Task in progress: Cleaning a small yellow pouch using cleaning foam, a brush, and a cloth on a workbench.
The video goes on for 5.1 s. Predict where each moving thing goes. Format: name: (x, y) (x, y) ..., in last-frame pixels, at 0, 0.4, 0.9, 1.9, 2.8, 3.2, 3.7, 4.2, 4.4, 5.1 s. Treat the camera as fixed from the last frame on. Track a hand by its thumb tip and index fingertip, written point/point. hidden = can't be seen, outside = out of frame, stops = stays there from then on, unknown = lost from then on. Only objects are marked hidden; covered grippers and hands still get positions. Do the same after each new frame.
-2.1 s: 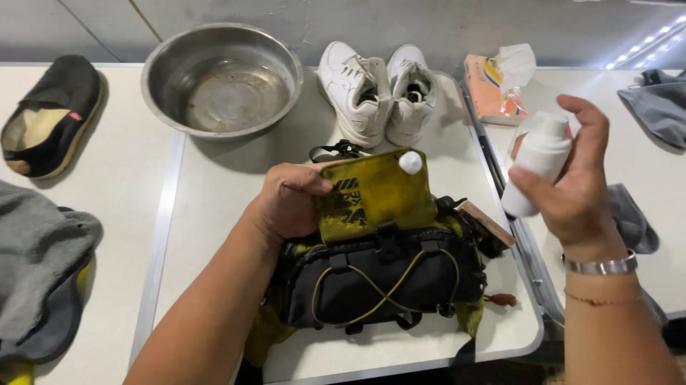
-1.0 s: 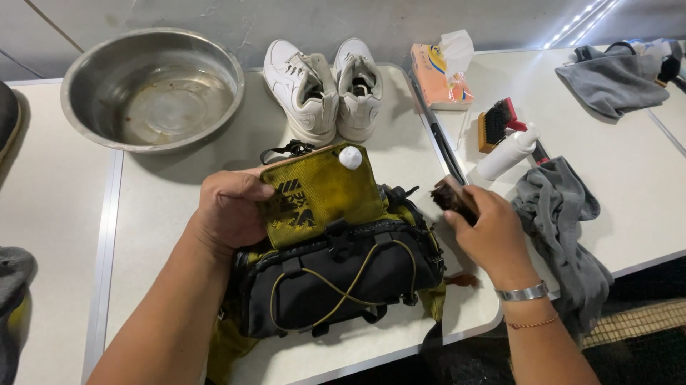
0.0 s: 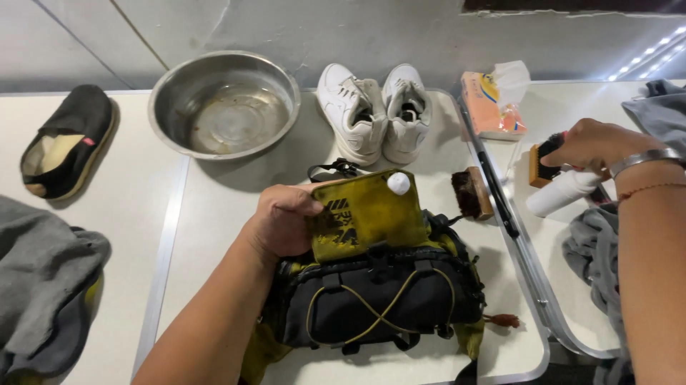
orange wooden brush with black bristles: (543, 165) (535, 163) (528, 166) (486, 214) (465, 214) (460, 233) (464, 218) (492, 197) (465, 184) (318, 205)
left hand: (313, 207)/(364, 189) (315, 209)/(363, 193) (313, 210)/(360, 196) (315, 212)/(367, 191) (316, 212)/(368, 191) (318, 208)/(370, 186) (321, 205)/(377, 189) (324, 207)/(382, 193) (323, 208)/(379, 192) (323, 203)/(379, 187)
right hand: (546, 163)/(576, 164) (542, 175)/(564, 173) (545, 170)/(560, 171) (516, 228)/(499, 191) (490, 226)/(468, 190) (493, 234)/(474, 206) (502, 217)/(473, 191) (493, 217)/(520, 176) (476, 196)/(484, 176) (376, 220)/(341, 206)

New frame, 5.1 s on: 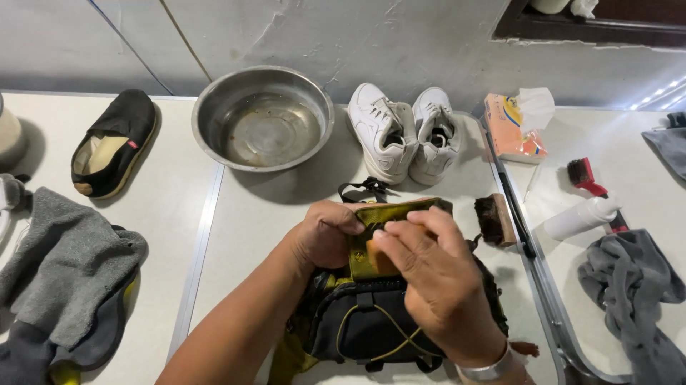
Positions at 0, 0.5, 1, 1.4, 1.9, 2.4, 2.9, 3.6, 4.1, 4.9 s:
orange wooden brush with black bristles: (386, 252) (393, 241) (442, 219) (397, 233) (390, 255) (400, 267) (398, 251) (431, 210) (446, 207) (409, 236)
left hand: (357, 227)/(408, 214) (360, 231)/(403, 220) (359, 231)/(405, 222) (358, 233)/(397, 221) (357, 227)/(409, 212) (359, 228)/(409, 217) (357, 229)/(404, 219) (359, 232)/(409, 227) (358, 232)/(407, 228) (357, 232)/(402, 226)
right hand: (413, 252)/(382, 237) (428, 237)/(392, 223) (474, 235)/(449, 198) (433, 236)/(393, 234) (417, 248)/(387, 235) (429, 263)/(396, 250) (429, 244)/(399, 232) (461, 210)/(439, 187) (487, 214)/(454, 183) (446, 231)/(409, 215)

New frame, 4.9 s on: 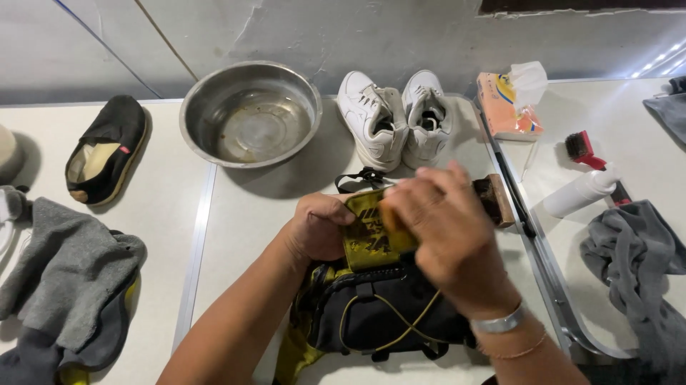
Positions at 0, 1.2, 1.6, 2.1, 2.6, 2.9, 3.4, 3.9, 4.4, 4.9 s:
yellow and black pouch bag: (394, 284) (395, 285) (396, 282) (375, 265) (374, 266) (373, 267) (376, 268) (384, 277) (392, 283) (390, 287)
orange wooden brush with black bristles: (393, 217) (371, 234) (410, 65) (267, 104) (264, 114) (269, 121) (254, 72) (278, 42) (454, 123) (375, 218)
left hand: (345, 218)/(392, 209) (348, 219)/(382, 214) (350, 221)/(399, 200) (358, 223)/(393, 203) (363, 222)/(395, 206) (363, 222)/(392, 206) (359, 223)/(392, 201) (342, 219)/(399, 196) (342, 217)/(400, 199) (342, 221)/(394, 203)
right hand: (432, 209)/(391, 195) (424, 246)/(371, 217) (408, 81)/(413, 24) (264, 111)/(266, 97) (266, 126)/(268, 108) (271, 132)/(273, 114) (252, 79)/(251, 57) (305, 47)/(267, 28) (466, 139)/(462, 102) (423, 217)/(376, 221)

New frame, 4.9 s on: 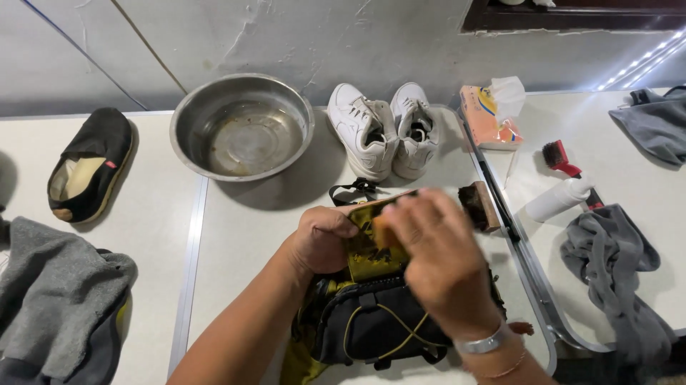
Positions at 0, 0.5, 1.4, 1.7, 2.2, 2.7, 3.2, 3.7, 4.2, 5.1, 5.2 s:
yellow and black pouch bag: (397, 295) (399, 296) (403, 297) (400, 297) (403, 297) (404, 296) (405, 298) (407, 298) (411, 298) (408, 296) (407, 293)
orange wooden brush with black bristles: (386, 230) (396, 243) (430, 208) (405, 217) (440, 235) (441, 223) (446, 200) (439, 211) (446, 226) (391, 238) (398, 229)
left hand: (349, 231)/(398, 213) (351, 228)/(405, 208) (354, 232)/(411, 206) (352, 231)/(405, 213) (353, 230)/(408, 207) (356, 231)/(417, 199) (355, 239)/(410, 212) (358, 231)/(418, 196) (360, 234)/(426, 195) (358, 230)/(418, 196) (358, 231)/(418, 195)
right hand: (432, 228)/(387, 233) (429, 235)/(404, 220) (455, 206)/(442, 186) (440, 218)/(413, 194) (477, 234)/(452, 214) (476, 225)/(450, 201) (478, 200)/(455, 180) (477, 218)/(449, 192) (474, 229)/(461, 205) (428, 232)/(390, 226) (442, 234)/(401, 213)

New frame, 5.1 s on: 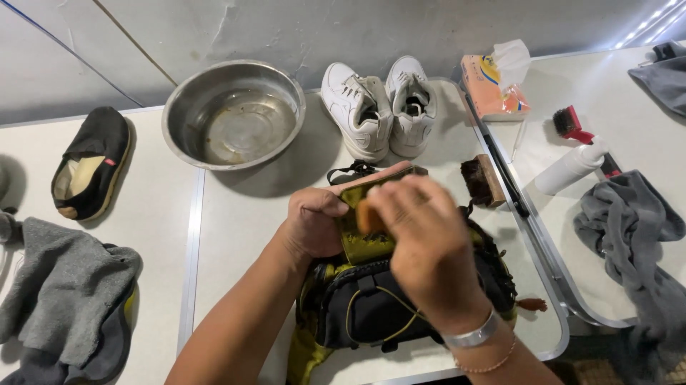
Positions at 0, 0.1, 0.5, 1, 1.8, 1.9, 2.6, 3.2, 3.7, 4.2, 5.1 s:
orange wooden brush with black bristles: (370, 216) (378, 206) (409, 189) (429, 202) (402, 187) (357, 229) (415, 179) (388, 230) (408, 226) (420, 205) (542, 206)
left hand: (340, 211)/(403, 172) (339, 211)/(402, 170) (337, 213)/(406, 169) (342, 213)/(410, 169) (342, 210)/(401, 173) (338, 218)/(407, 171) (338, 217)/(401, 166) (337, 214)/(409, 165) (342, 212)/(411, 164) (337, 214)/(406, 158) (344, 209)/(406, 160)
right hand: (408, 207)/(368, 203) (425, 208)/(379, 189) (455, 190)/(425, 163) (475, 207)/(443, 178) (433, 183)/(414, 160) (396, 217)/(358, 202) (431, 189)/(405, 165) (414, 217)/(389, 214) (439, 211)/(413, 204) (459, 205)/(430, 179) (540, 208)/(546, 185)

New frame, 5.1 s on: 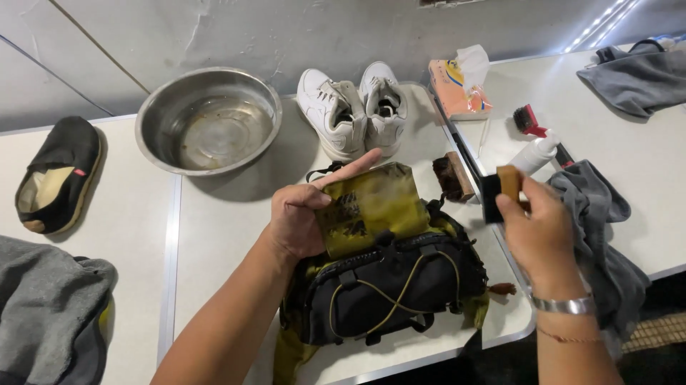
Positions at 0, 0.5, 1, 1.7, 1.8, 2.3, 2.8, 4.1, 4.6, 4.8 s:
yellow and black pouch bag: (384, 271) (393, 269) (378, 268) (365, 275) (370, 270) (374, 270) (376, 270) (387, 267) (389, 272) (389, 273)
orange wooden brush with black bristles: (502, 194) (479, 236) stops
gray cleaning cloth: (595, 230) (595, 230) (587, 253) (423, 216) (436, 210) (425, 210) (441, 237) (597, 241) (602, 231) (602, 231)
left hand: (323, 205)/(379, 158) (331, 209)/(386, 164) (327, 208)/(382, 171) (326, 215)/(362, 195) (325, 217)/(366, 190) (325, 215)/(365, 197) (327, 213)/(374, 192) (326, 211)/(375, 183) (338, 242)/(374, 220) (349, 226)/(367, 224)
right hand: (502, 197)/(507, 176) (505, 222)/(512, 211) (573, 310)/(559, 313) (389, 243)/(393, 251) (408, 231)/(412, 241) (423, 236)/(415, 248) (435, 247)/(439, 249) (676, 196)/(652, 175) (520, 244)/(531, 225) (481, 248)/(485, 225)

